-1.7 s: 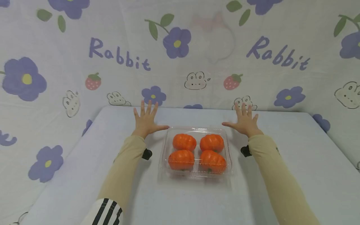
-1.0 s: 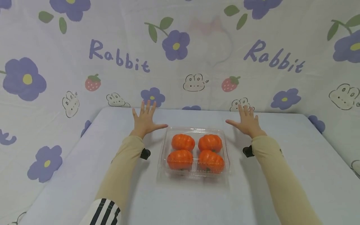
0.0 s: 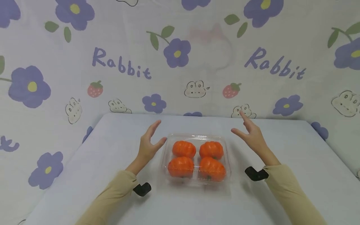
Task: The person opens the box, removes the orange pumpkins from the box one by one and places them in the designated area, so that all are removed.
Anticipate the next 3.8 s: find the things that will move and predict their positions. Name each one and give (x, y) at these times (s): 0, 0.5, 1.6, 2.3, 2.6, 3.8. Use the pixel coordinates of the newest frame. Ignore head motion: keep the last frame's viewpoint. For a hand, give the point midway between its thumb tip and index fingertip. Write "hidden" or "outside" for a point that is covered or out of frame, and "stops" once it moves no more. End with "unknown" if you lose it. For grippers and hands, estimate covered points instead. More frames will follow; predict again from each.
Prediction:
left hand: (168, 128) (172, 148) (173, 160) (173, 162) stops
right hand: (234, 119) (233, 142) (223, 163) stops

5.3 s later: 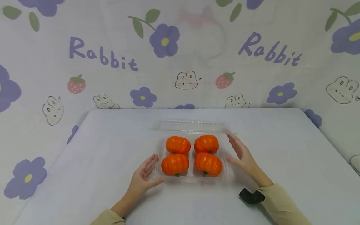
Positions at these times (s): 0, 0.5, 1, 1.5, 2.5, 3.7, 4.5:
clear plastic clamshell box: (192, 151) (192, 141) (192, 138) (193, 141) (192, 145) stops
right hand: (225, 141) (223, 128) (221, 124) (220, 124) (220, 128) (215, 143) (205, 161)

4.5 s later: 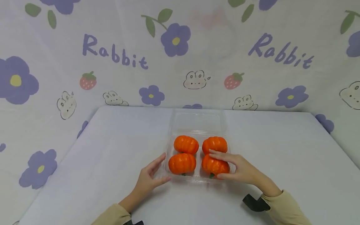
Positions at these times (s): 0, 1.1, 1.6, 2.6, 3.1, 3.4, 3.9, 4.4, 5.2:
small orange pumpkin: (215, 165) (215, 166) (216, 164) (221, 157) (223, 148) (228, 143) (240, 134) (247, 135) (250, 140)
right hand: (213, 161) (217, 163) (217, 161) (226, 152) (228, 145) (234, 140) (245, 133) (252, 135) (252, 136)

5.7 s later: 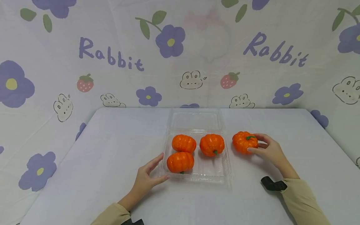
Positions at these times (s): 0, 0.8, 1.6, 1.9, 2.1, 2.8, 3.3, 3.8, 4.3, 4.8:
right hand: (247, 138) (246, 141) (264, 128) (263, 123) (252, 125) (219, 133) (214, 139) (212, 144) (214, 143) (216, 141)

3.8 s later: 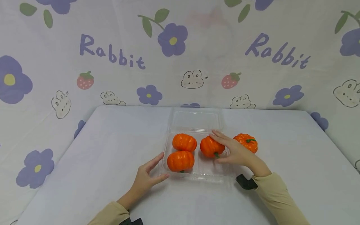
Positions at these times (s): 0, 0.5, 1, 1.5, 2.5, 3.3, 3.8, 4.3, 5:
small orange pumpkin: (213, 146) (212, 146) (213, 144) (214, 142) (224, 137) (241, 132) (257, 132) (270, 134) (272, 145)
right hand: (212, 145) (215, 143) (216, 141) (218, 139) (227, 132) (244, 128) (259, 126) (271, 129) (271, 137)

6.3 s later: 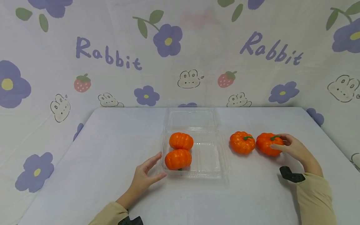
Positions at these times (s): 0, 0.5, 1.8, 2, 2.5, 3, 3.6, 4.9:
right hand: (268, 137) (268, 138) (249, 122) (240, 124) (222, 128) (193, 138) (184, 155) (182, 157)

